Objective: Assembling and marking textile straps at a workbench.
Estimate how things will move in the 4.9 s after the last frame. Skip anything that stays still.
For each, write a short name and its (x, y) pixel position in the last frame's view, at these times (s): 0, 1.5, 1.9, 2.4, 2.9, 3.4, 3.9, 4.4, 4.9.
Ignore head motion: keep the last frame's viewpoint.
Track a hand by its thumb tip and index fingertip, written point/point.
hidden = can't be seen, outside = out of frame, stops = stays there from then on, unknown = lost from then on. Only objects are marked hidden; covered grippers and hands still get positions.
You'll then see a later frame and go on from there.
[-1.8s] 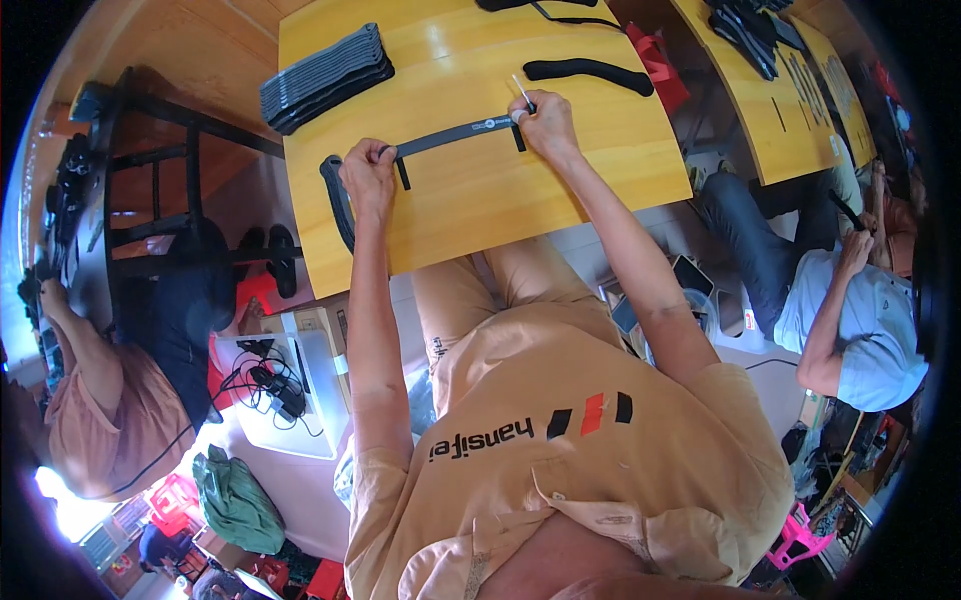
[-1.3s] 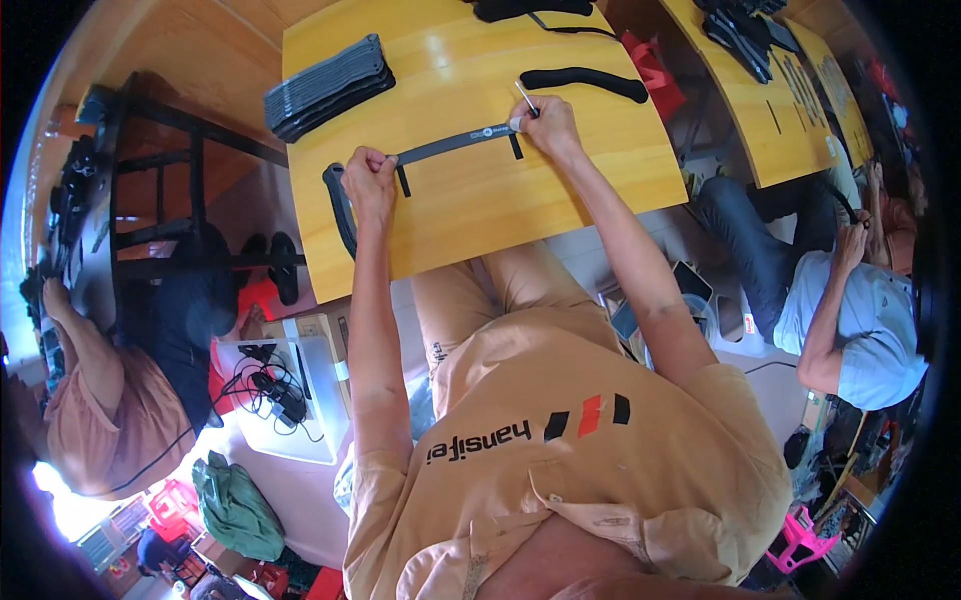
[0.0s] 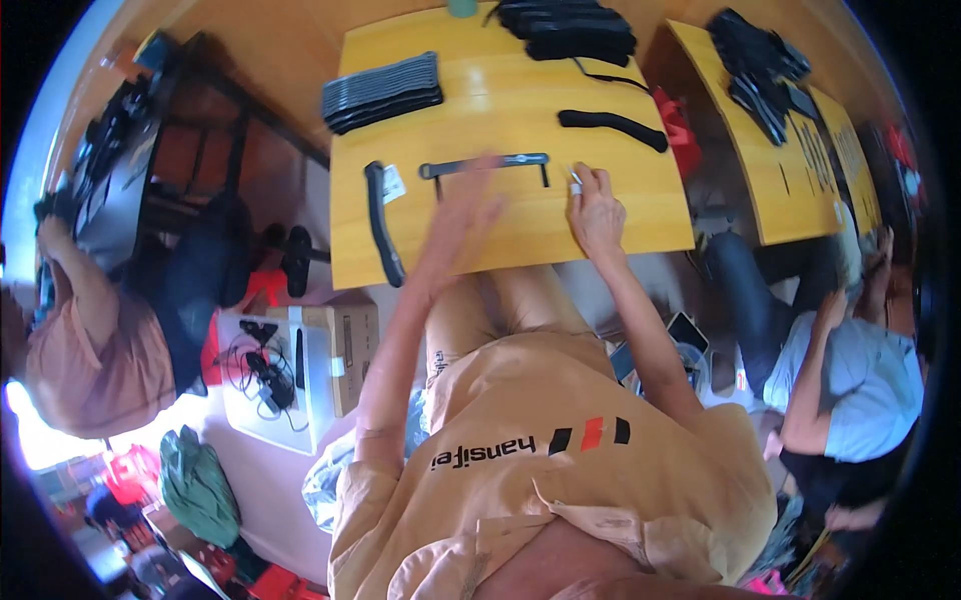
bundle of gray straps: (378, 225) (378, 225) (366, 227) (394, 221) (381, 226) (320, 255) (313, 255) (309, 261) (322, 282)
orange-handled thread snips: (575, 177) (575, 180) hidden hidden hidden (445, 272) (445, 271) (447, 268) (457, 256)
left hand: (504, 214)/(497, 175) (370, 305)/(386, 297) (371, 234)/(370, 245) (390, 228)/(414, 213) (425, 248)/(425, 227) (386, 263)/(368, 241) (392, 262)/(364, 241) (400, 262)/(373, 240) (418, 259)/(396, 240)
right hand: (575, 186)/(582, 169) (578, 192)/(583, 174) (583, 186)/(586, 167) (467, 284)/(444, 255) (490, 259)/(464, 240) (468, 279)/(433, 251) (470, 276)/(435, 249) (479, 270)/(435, 244) (474, 263)/(440, 232)

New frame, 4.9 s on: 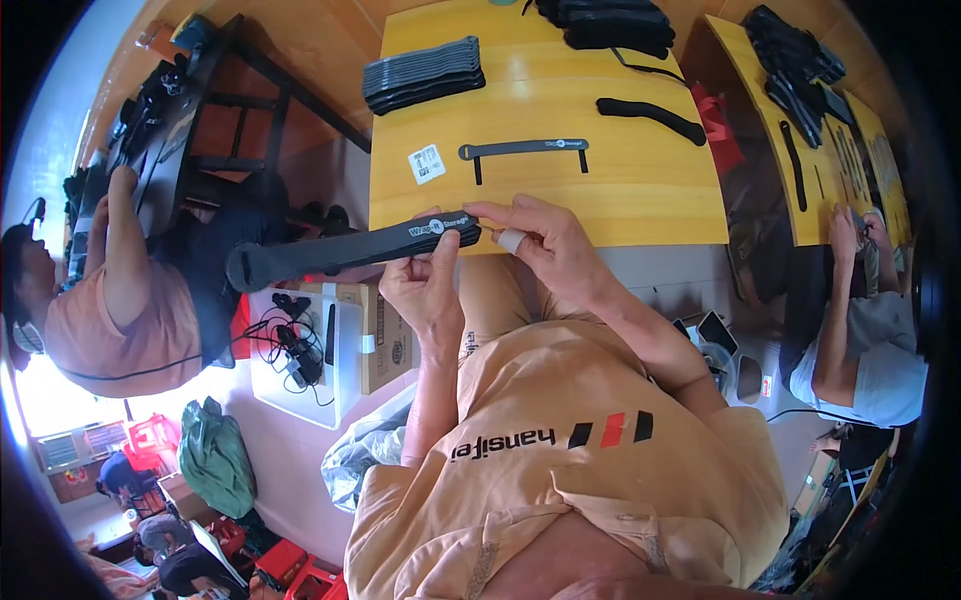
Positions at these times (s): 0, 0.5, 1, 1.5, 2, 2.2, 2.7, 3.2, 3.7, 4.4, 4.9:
bundle of gray straps: (356, 250) (357, 239) (363, 222) (376, 211) (388, 202) (397, 196) (405, 199) (418, 202) (408, 190) (409, 182) (454, 191)
orange-handled thread snips: (491, 229) (493, 231) (495, 231) (497, 232) (506, 233) (509, 233) hidden hidden hidden (517, 241) hidden
left hand: (453, 232)/(432, 212) (457, 225)/(437, 204) (453, 219)/(449, 205) (470, 230)/(474, 227) (485, 225)/(485, 225) (489, 233)/(491, 230) (494, 232)/(494, 235) (499, 260)/(503, 248) (495, 232)/(496, 235) (482, 226)/(483, 235) (503, 244)/(504, 257)
right hand: (508, 238)/(475, 205) (520, 234)/(477, 198) (516, 237)/(476, 201) (513, 233)/(479, 213) (529, 237)/(489, 208) (530, 238)/(492, 212) (536, 244)/(497, 216) (544, 267)/(501, 242) (528, 237)/(495, 214) (530, 248)/(507, 220) (525, 259)/(525, 252)

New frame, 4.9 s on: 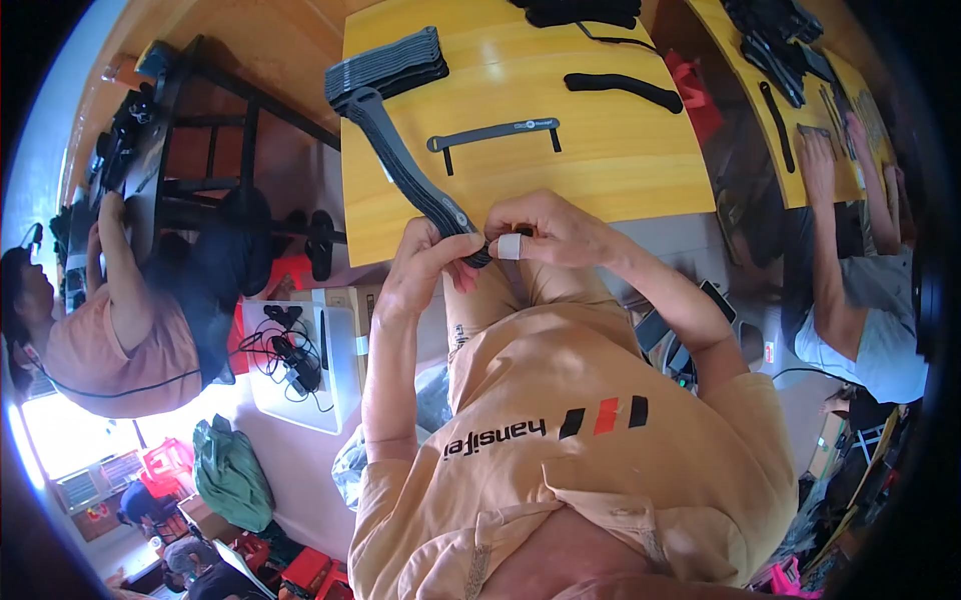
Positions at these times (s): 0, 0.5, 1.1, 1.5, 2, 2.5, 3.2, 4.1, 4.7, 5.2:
bundle of gray straps: (417, 187) (444, 201) (464, 204) (476, 217) (473, 326) (390, 196) (383, 177) stops
gray strap with white logo: hidden hidden hidden (511, 244) (725, 46) (675, 54) (570, 114) (515, 189) (495, 148) (496, 145)
orange-handled thread snips: hidden hidden hidden (574, 301) (783, 133) (758, 135) (714, 141) (624, 156) (589, 126) (587, 129)
left hand: (474, 235)/(478, 248) (481, 261)/(490, 264) (493, 256)/(501, 264) (495, 277)/(507, 286) (432, 383)/(432, 392) (407, 226)/(420, 233) (396, 214)/(379, 216) (458, 214)/(459, 217) (433, 160)/(437, 156) (431, 158)/(430, 155)
right hand: (499, 248)/(499, 241) (506, 266)/(493, 259) (510, 259)/(511, 270) (537, 216)/(564, 240) (810, 86)/(809, 106) (704, 107)/(707, 107) (669, 137)/(665, 117) (589, 170)/(588, 162) (565, 138)/(561, 131) (563, 137)/(562, 125)

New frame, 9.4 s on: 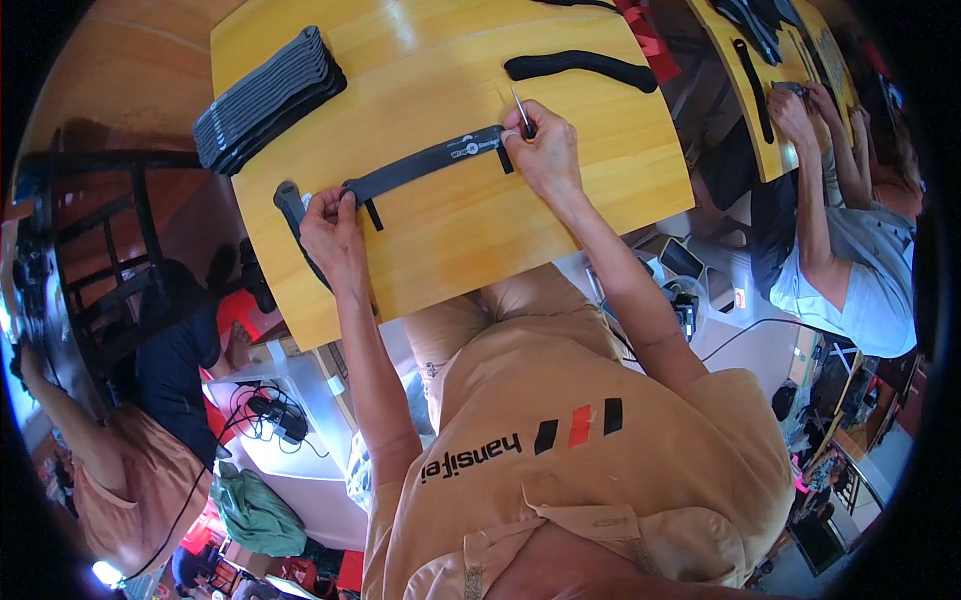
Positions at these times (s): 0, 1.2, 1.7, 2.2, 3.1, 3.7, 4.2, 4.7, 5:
bundle of gray straps: (293, 213) (293, 213) (293, 213) (293, 213) (293, 213) (293, 213) (293, 213) (313, 234) (331, 260)
orange-handled thread snips: (524, 120) (514, 115) (510, 109) (513, 111) (486, 140) (496, 154) (506, 145) hidden hidden
left hand: (347, 194)/(346, 194) (346, 191)/(339, 193) (342, 184)/(337, 185) (328, 194)/(326, 193) unknown
right hand: (509, 130)/(512, 127) (511, 126)/(508, 123) (507, 123)/(502, 121) (510, 119)/(505, 120) (498, 166)/(482, 143) (503, 164)/(505, 131) (516, 153)/(517, 123) (501, 228)/(485, 207) (435, 354)/(411, 339)

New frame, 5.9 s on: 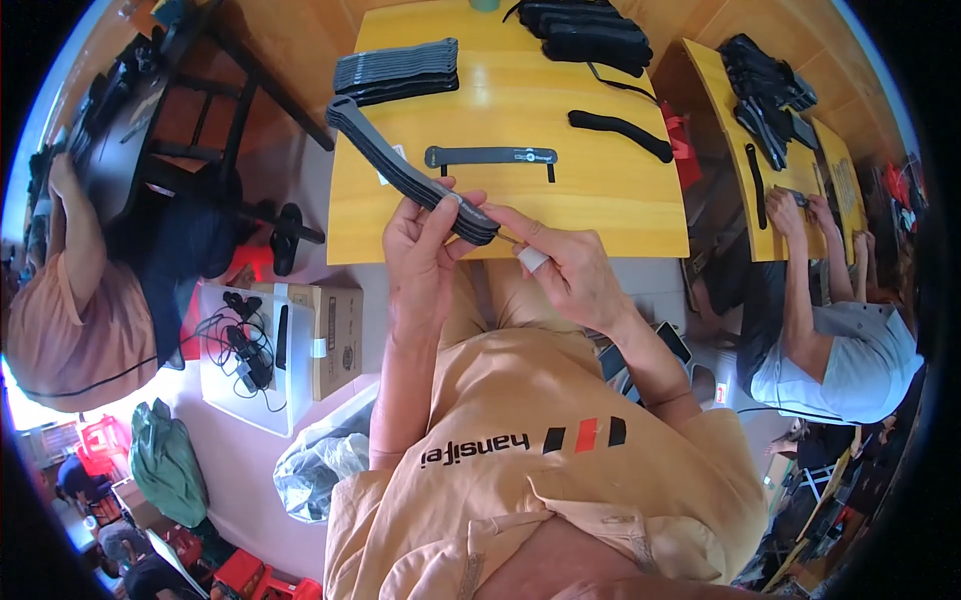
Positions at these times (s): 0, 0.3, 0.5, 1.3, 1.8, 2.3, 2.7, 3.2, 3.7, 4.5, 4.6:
bundle of gray straps: (407, 178) (404, 179) (400, 177) (392, 172) (388, 191) (385, 189) (396, 176) (388, 208) (388, 196) (403, 186) (404, 187)
left hand: (446, 198)/(453, 181) (449, 202)/(449, 183) (451, 203)/(448, 183) (464, 205)/(449, 183) (479, 219)/(457, 190) (468, 217)/(450, 192) (463, 212)/(446, 190) (466, 220)/(447, 198) (472, 225)/(474, 222) (477, 231)/(479, 228) (474, 225)/(478, 228)
right hand: (532, 248)/(501, 208) (532, 252)/(498, 215) (534, 256)/(498, 217) (539, 251)/(502, 215) (525, 243)/(501, 211) (534, 244)/(504, 212) (527, 252)/(493, 220) (509, 240)/(486, 211) (522, 253)/(487, 214) stops

